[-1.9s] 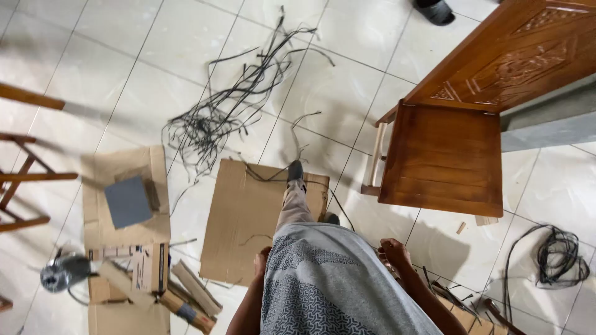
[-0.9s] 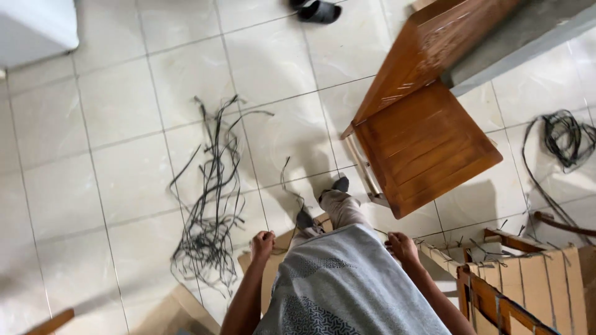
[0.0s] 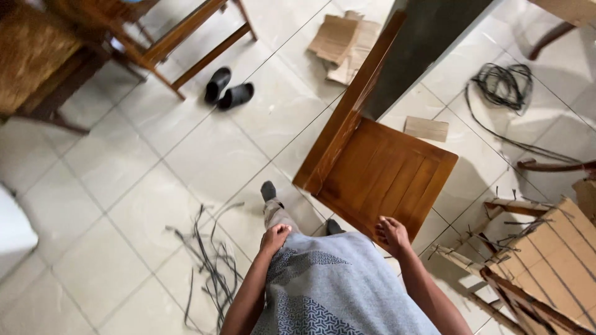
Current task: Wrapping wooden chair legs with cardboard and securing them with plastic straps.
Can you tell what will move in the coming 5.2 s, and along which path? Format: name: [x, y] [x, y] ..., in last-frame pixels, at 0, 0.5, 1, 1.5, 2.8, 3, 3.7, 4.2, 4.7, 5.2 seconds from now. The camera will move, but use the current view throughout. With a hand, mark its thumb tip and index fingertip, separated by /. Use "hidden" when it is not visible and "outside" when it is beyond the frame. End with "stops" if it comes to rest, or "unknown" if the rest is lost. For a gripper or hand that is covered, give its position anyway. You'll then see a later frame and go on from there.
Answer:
carved wooden chair: [363, 163] [363, 163] [359, 165] [365, 158] [378, 175] [389, 186] [352, 280] outside outside outside
left hand: [291, 229]/[289, 229] [238, 165]/[236, 174] [276, 119]/[274, 122] [370, 31]/[377, 37] [363, 70]/[369, 94] [371, 89]/[380, 112] [352, 253]/[361, 259] [428, 306]/[424, 330] outside outside
right hand: [380, 216]/[381, 218] [333, 209]/[329, 209] [315, 191]/[309, 199] [318, 176]/[307, 183] [331, 222]/[332, 219] [323, 249]/[329, 232] [252, 268]/[259, 259] [281, 270]/[291, 300] [307, 279]/[300, 260] outside

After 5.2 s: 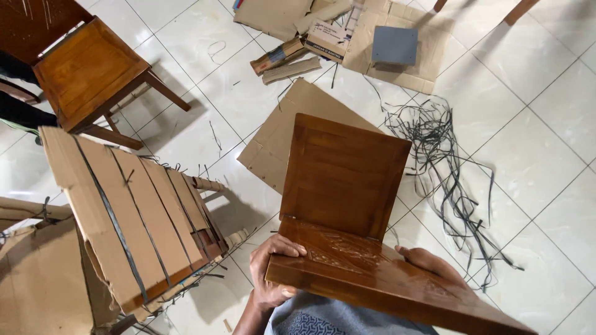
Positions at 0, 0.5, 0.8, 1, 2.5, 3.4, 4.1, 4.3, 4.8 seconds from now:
carved wooden chair: [337, 209] [316, 163] [312, 154] [314, 146] [302, 138] [310, 147] stops
left hand: [297, 293]/[296, 258] [253, 188]/[259, 172] [218, 148]/[230, 137] [211, 127]/[227, 118] [197, 117]/[218, 108] [262, 156]/[257, 156] [297, 246]/[297, 250] [309, 268]/[311, 270] [331, 269]/[331, 274]
right hand: [414, 275]/[400, 261] [373, 216]/[368, 181] [352, 193]/[354, 205] [345, 191]/[348, 204] [312, 152]/[318, 155] [370, 217]/[371, 222] [403, 298]/[402, 297] [427, 308]/[424, 311] [454, 307]/[449, 308]

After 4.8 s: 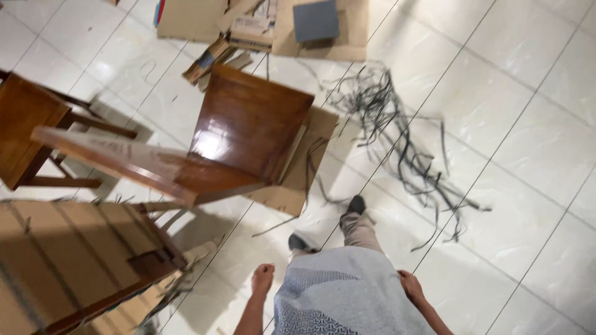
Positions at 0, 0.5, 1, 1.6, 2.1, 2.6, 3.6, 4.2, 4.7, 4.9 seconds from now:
left hand: [271, 263]/[274, 267] [328, 186]/[329, 193] [326, 192]/[322, 198] [311, 82]/[312, 90] [338, 93]/[340, 104] [335, 69]/[337, 78] [282, 79]/[289, 87] [276, 45]/[280, 55] [304, 33]/[307, 34] [315, 30]/[318, 29]
right hand: [396, 272]/[395, 273] [451, 222]/[446, 227] [429, 187]/[427, 193] [424, 135]/[422, 135] [440, 51]/[441, 59] outside outside/[320, 1] outside outside outside

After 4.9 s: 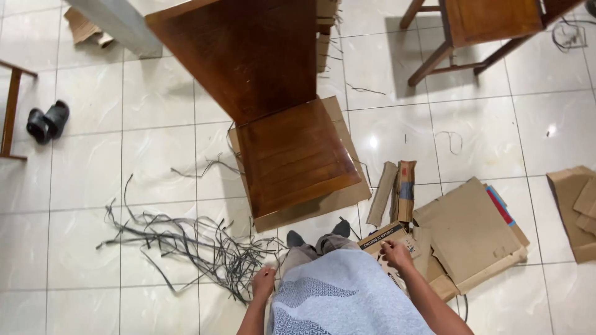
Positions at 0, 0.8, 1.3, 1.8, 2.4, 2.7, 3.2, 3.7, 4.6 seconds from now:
carved wooden chair: [287, 135] [287, 135] [287, 135] [287, 135] [293, 147] [296, 156] [299, 160] [296, 164] [286, 165]
left hand: [273, 268]/[275, 273] [255, 273]/[256, 276] [303, 270]/[304, 270] [299, 255]/[299, 257] [261, 190]/[253, 194] [258, 191]/[254, 196] [261, 193]/[249, 192] [261, 207]/[250, 209] [336, 231]/[336, 229]
right hand: [382, 243]/[381, 246] [361, 260]/[363, 263] [386, 240]/[385, 244] [383, 204]/[383, 205] [347, 165]/[354, 160] [345, 163]/[351, 162] [342, 168]/[347, 157] [341, 185]/[351, 171] [357, 200]/[360, 193]

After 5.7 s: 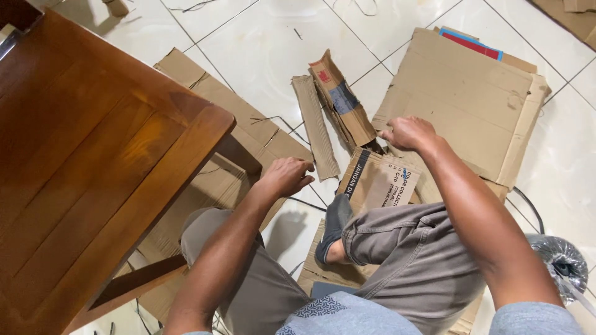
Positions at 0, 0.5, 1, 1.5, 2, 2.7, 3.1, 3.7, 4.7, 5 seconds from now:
printed cardboard strip bundle: [341, 100] [341, 100] [329, 97] [308, 91] [307, 106] [304, 115] [296, 119] [292, 111] [277, 192] [277, 192]
plain curved cardboard strip: hidden hidden hidden hidden hidden hidden hidden hidden [320, 115] [314, 127]
left hand: [309, 178]/[310, 173] [303, 180]/[303, 174] [300, 173]/[300, 166] [291, 175]/[291, 166] [290, 177]/[290, 166] [285, 178]/[286, 168] [281, 184]/[281, 173] [257, 209]/[254, 199] [265, 229]/[262, 216] [272, 224]/[270, 212]
right hand: [384, 135]/[389, 131] [376, 134]/[382, 131] [367, 135]/[370, 133] [336, 135]/[340, 131] [345, 143]/[348, 135] [326, 170]/[330, 157] [324, 170]/[331, 156] [314, 159]/[326, 146] [332, 151]/[342, 144] [330, 161]/[348, 149]

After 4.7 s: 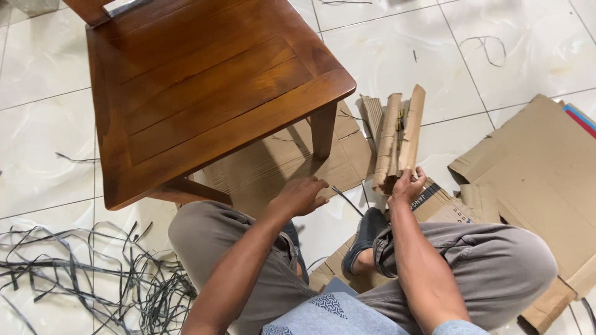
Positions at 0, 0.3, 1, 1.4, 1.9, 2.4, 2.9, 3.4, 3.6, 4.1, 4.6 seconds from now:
carved wooden chair: [205, 79] [205, 79] [205, 79] [205, 79] [205, 79] [205, 79] [226, 71] [241, 57] [248, 50] [242, 55] [243, 72]
plain curved cardboard strip: [411, 130] [399, 139] [394, 118] [358, 160] [342, 164] [323, 132] [308, 118] [325, 69] [330, 53] [336, 38] [349, 6]
square flat cardboard sheet: [270, 166] [270, 166] [270, 166] [270, 166] [270, 166] [270, 166] [270, 166] [265, 173] [268, 164] [279, 156] [264, 161]
left hand: [323, 200]/[324, 189] [329, 200]/[331, 190] [344, 176]/[340, 150] [333, 172]/[335, 149] [320, 188]/[327, 170] [286, 165]/[281, 151] [119, 161]/[104, 161] [137, 107]/[153, 119] [141, 104]/[158, 107] [171, 116]/[188, 124] [217, 134]/[228, 136]
right hand: [407, 166]/[418, 166] [400, 176]/[422, 173] [372, 191]/[375, 183] [335, 211]/[331, 203] [326, 191]/[338, 161] [306, 160]/[320, 136] [276, 122]/[297, 119] [304, 70]/[318, 70] [313, 49]/[317, 49] [322, 24]/[328, 18] [328, 3]/[334, 2]

